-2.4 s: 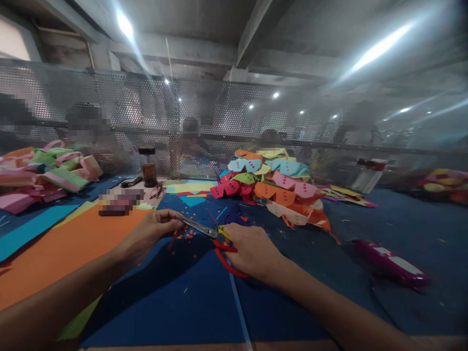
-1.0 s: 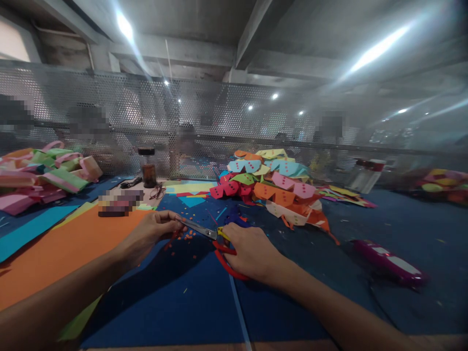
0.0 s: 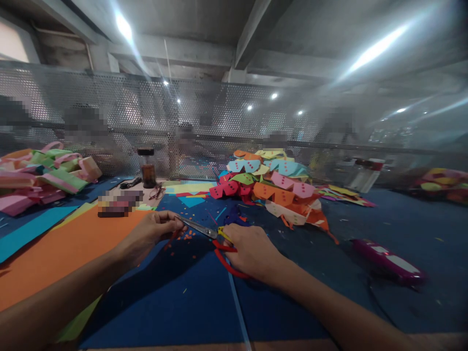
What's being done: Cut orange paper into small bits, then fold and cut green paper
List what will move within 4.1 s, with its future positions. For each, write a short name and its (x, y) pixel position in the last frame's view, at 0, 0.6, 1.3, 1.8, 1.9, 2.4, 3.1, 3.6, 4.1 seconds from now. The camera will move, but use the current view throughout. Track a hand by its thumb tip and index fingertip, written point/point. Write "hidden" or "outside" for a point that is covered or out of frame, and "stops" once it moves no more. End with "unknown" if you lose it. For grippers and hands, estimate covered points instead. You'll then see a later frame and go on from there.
thin orange paper strip: (173, 237) (198, 250) (199, 243) (181, 216) (180, 214) (181, 215) (184, 219) stops
left hand: (185, 223)/(183, 227) (202, 250)/(192, 246) (200, 244)/(195, 249) (183, 217)/(182, 219) (182, 215)/(181, 216) (183, 216)/(182, 216) (185, 221)/(184, 220) stops
right hand: (225, 245)/(228, 245) (201, 256)/(206, 253) (216, 243)/(218, 241) (218, 239)/(220, 230) (219, 239)/(221, 230) (218, 241)/(223, 237) (217, 242)/(223, 240) stops

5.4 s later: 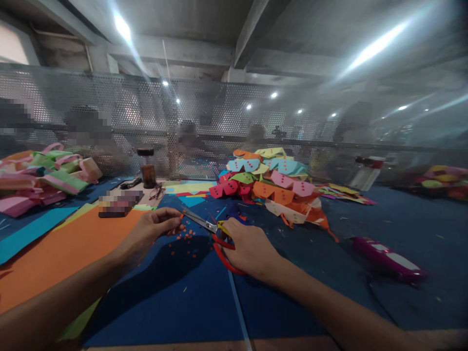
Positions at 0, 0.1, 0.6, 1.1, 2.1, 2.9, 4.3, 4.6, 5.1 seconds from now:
right hand: (219, 240)/(221, 232) (218, 241)/(221, 234) (218, 243)/(222, 240) (216, 243)/(223, 242) (217, 244)/(223, 244) (217, 244)/(224, 245) (217, 244)/(222, 237) (217, 245)/(223, 238) (219, 245)/(224, 242)

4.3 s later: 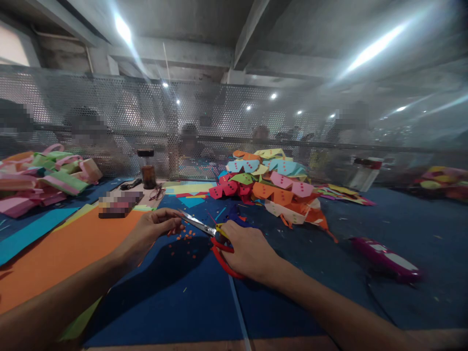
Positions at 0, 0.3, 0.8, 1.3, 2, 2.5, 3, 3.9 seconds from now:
thin orange paper strip: (181, 220) (181, 221) (181, 221) (181, 221) (182, 220) (184, 222) (201, 250) (183, 217)
left hand: (183, 219)/(184, 218) (183, 219)/(185, 218) (183, 220)/(185, 220) (184, 221)/(185, 220) (184, 221)/(183, 223) (187, 223)/(184, 224) (203, 251)/(199, 252) (185, 220)/(184, 222)
right hand: (216, 244)/(222, 237) (216, 245)/(223, 238) (218, 246)/(223, 242) (220, 243)/(224, 244) (220, 244)/(225, 244) (216, 240)/(223, 242) (204, 252)/(210, 250) (221, 238)/(221, 229)

